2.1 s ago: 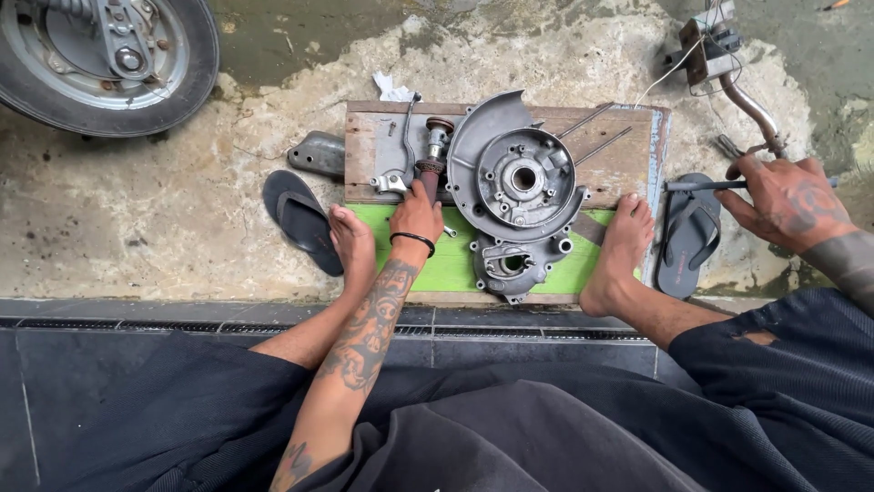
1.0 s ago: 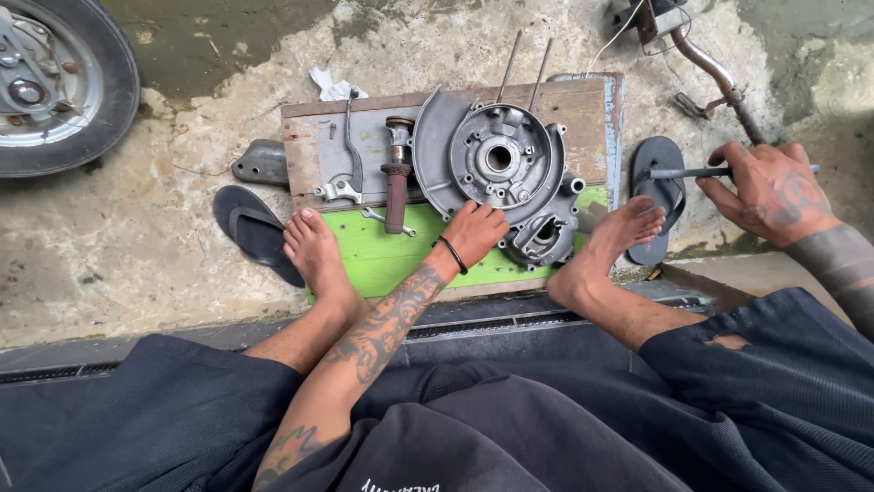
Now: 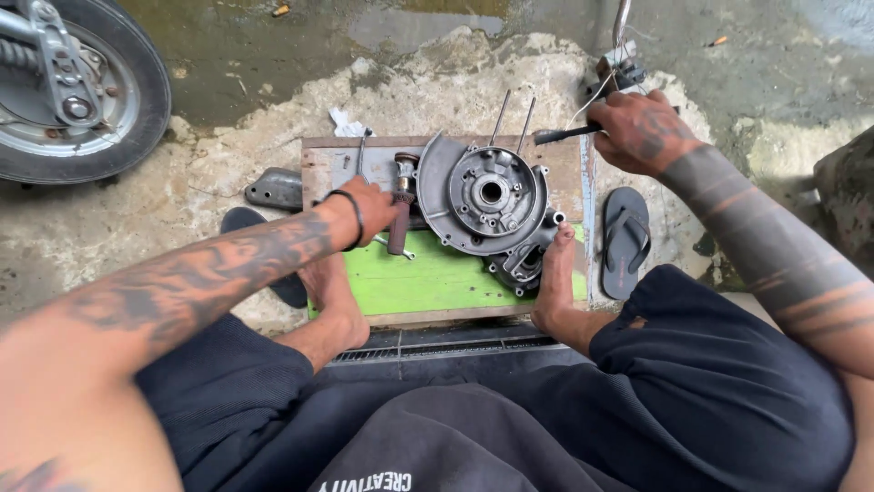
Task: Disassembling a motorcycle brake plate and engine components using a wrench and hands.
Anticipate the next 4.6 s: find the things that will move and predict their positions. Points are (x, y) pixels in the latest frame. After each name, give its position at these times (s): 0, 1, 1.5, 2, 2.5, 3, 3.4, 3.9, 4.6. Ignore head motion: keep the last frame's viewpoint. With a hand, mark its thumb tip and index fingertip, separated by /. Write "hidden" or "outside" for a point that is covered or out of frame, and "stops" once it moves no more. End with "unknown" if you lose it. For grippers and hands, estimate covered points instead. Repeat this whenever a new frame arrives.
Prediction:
black cleaning brush: (584, 130) (564, 139) (560, 137) (474, 179) (493, 187) (492, 188) (499, 175) (510, 180) (502, 178)
left hand: (369, 229)/(396, 214) (404, 251)/(425, 217) (388, 255)/(402, 226) (400, 261)/(423, 233) (403, 263)/(426, 232) stops
right hand: (596, 134)/(601, 135) (576, 142)/(579, 134) (577, 142)/(568, 134) (475, 179)/(464, 175) (498, 191)/(488, 187) (495, 196)/(487, 191) (507, 187)/(499, 183) (519, 192)/(512, 184) (503, 191)/(497, 184)

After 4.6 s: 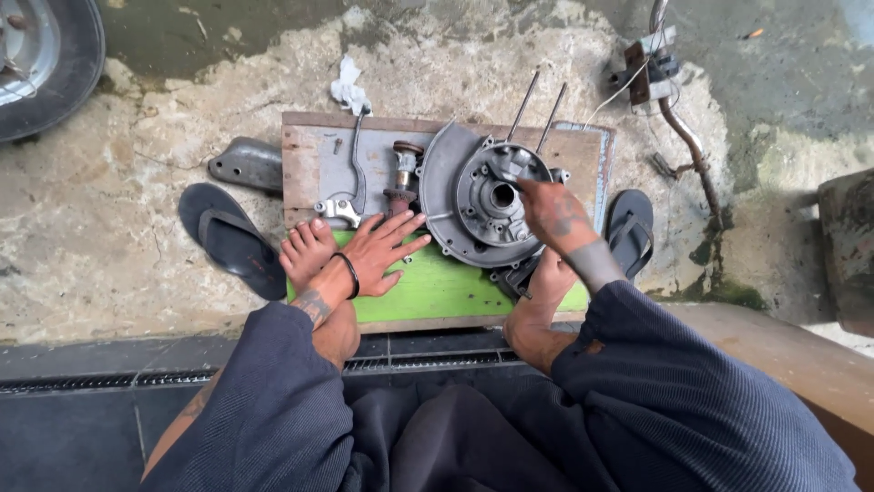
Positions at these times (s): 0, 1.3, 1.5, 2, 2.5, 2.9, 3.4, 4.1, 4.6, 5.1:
black cleaning brush: (519, 183) (542, 214) (540, 202) (534, 211) (554, 201) (564, 204) (536, 211) (527, 220) (544, 221) (523, 225)
maroon throttle grip with metal end: (402, 191) (402, 191) (402, 191) (402, 191) (402, 191) (402, 191) (402, 191) (402, 191) (378, 188) (381, 192)
left hand: (398, 275)/(429, 239) (397, 272)/(427, 235) (399, 271)/(428, 234) (399, 270)/(427, 233) (398, 270)/(425, 233) (397, 271)/(426, 233) (398, 270)/(425, 232) (395, 258)/(413, 234) (367, 247)/(380, 231) (366, 253)/(372, 232)
right hand: (520, 200)/(511, 188) (555, 227)/(546, 220) (552, 213)/(551, 202) (546, 219)/(545, 210) (565, 202)/(562, 193) (583, 207)/(583, 201) (550, 214)/(553, 208) (537, 220)/(539, 214) (551, 220)/(557, 216) (531, 229)/(532, 222)

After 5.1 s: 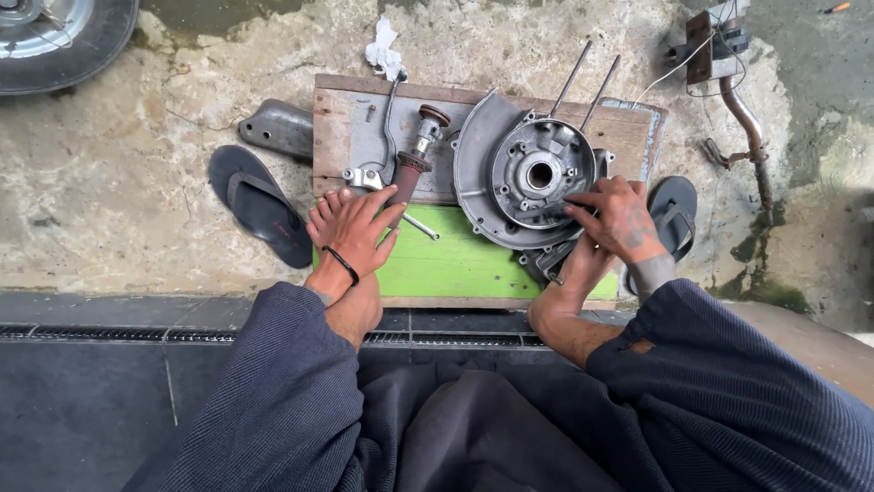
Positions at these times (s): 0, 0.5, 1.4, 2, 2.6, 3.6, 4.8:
black cleaning brush: (560, 208) (579, 205) (565, 157) (574, 142) (553, 124) (534, 180) (584, 169)
left hand: (395, 228)/(403, 207) (398, 231)/(403, 194) stops
right hand: (569, 213)/(570, 205) (587, 205)/(592, 202) (579, 169)/(579, 162) (595, 153)/(594, 146) (575, 120)/(568, 112) (548, 183)/(545, 178) (605, 175)/(605, 169)

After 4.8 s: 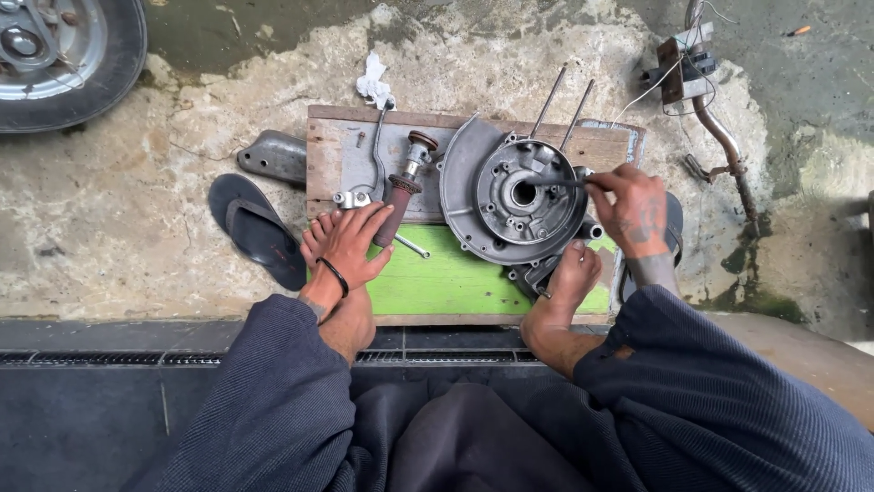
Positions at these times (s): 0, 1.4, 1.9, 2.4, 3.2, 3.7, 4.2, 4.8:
black cleaning brush: (568, 183) (555, 184) (563, 169) (548, 201) (522, 198) (519, 201) (533, 198) (533, 210)
right hand: (588, 188)/(587, 182) (568, 191)/(569, 185) (581, 175)/(581, 169) (549, 197)/(548, 190) (540, 199)/(540, 195) (534, 207)/(534, 202) (548, 205)/(549, 200) (539, 213)/(541, 207)

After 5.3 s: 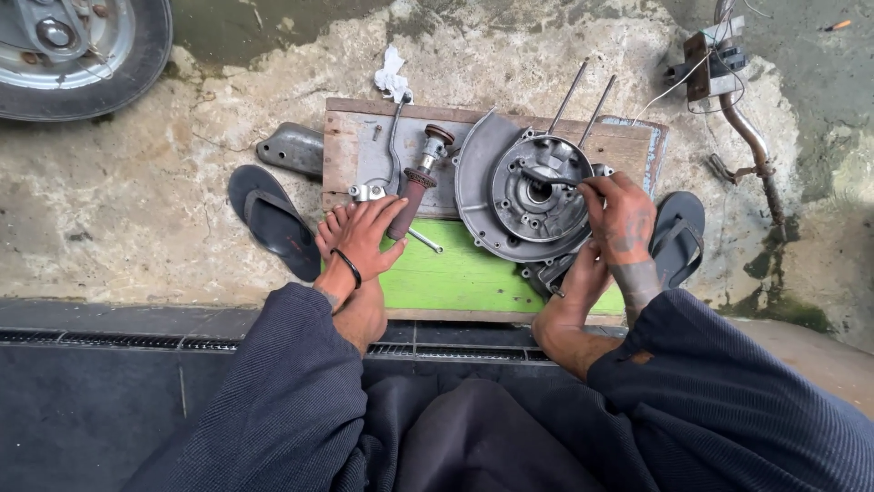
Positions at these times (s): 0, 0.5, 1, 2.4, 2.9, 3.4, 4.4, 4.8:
black cleaning brush: (563, 180) (564, 185) (535, 196) (549, 209) (545, 222) (544, 225) (500, 251) (482, 266)
right hand: (581, 186)/(585, 184) (572, 187)/(576, 185) (552, 196)/(557, 195) (554, 204)/(560, 204) (555, 234)/(557, 236) (551, 239)/(550, 229) (502, 264)/(519, 250) (499, 254)/(507, 257)

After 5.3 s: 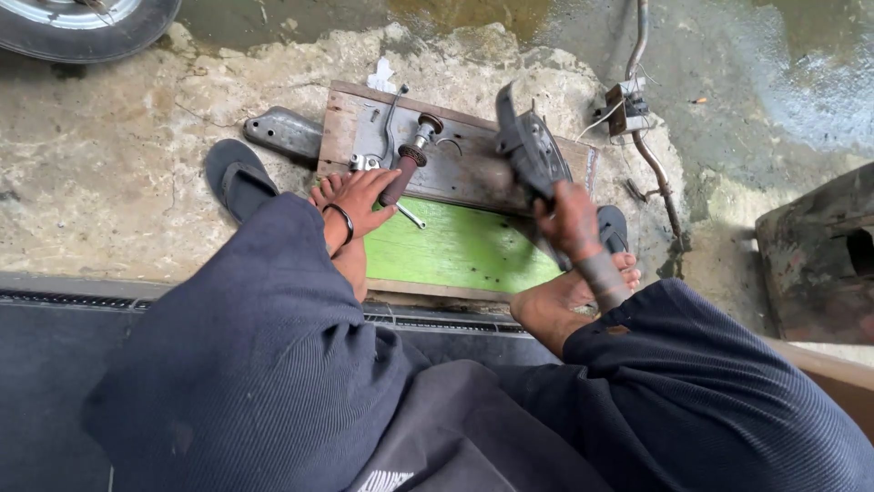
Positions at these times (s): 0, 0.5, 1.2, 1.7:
grey metal engine crankcase half: (533, 164) (597, 157) (599, 167) (600, 179)
black cleaning brush: (551, 204) (667, 158) (675, 161) (667, 169)
right hand: (539, 204)/(554, 197) (611, 188)/(642, 182) (595, 208)/(642, 193) (607, 213)/(639, 185)

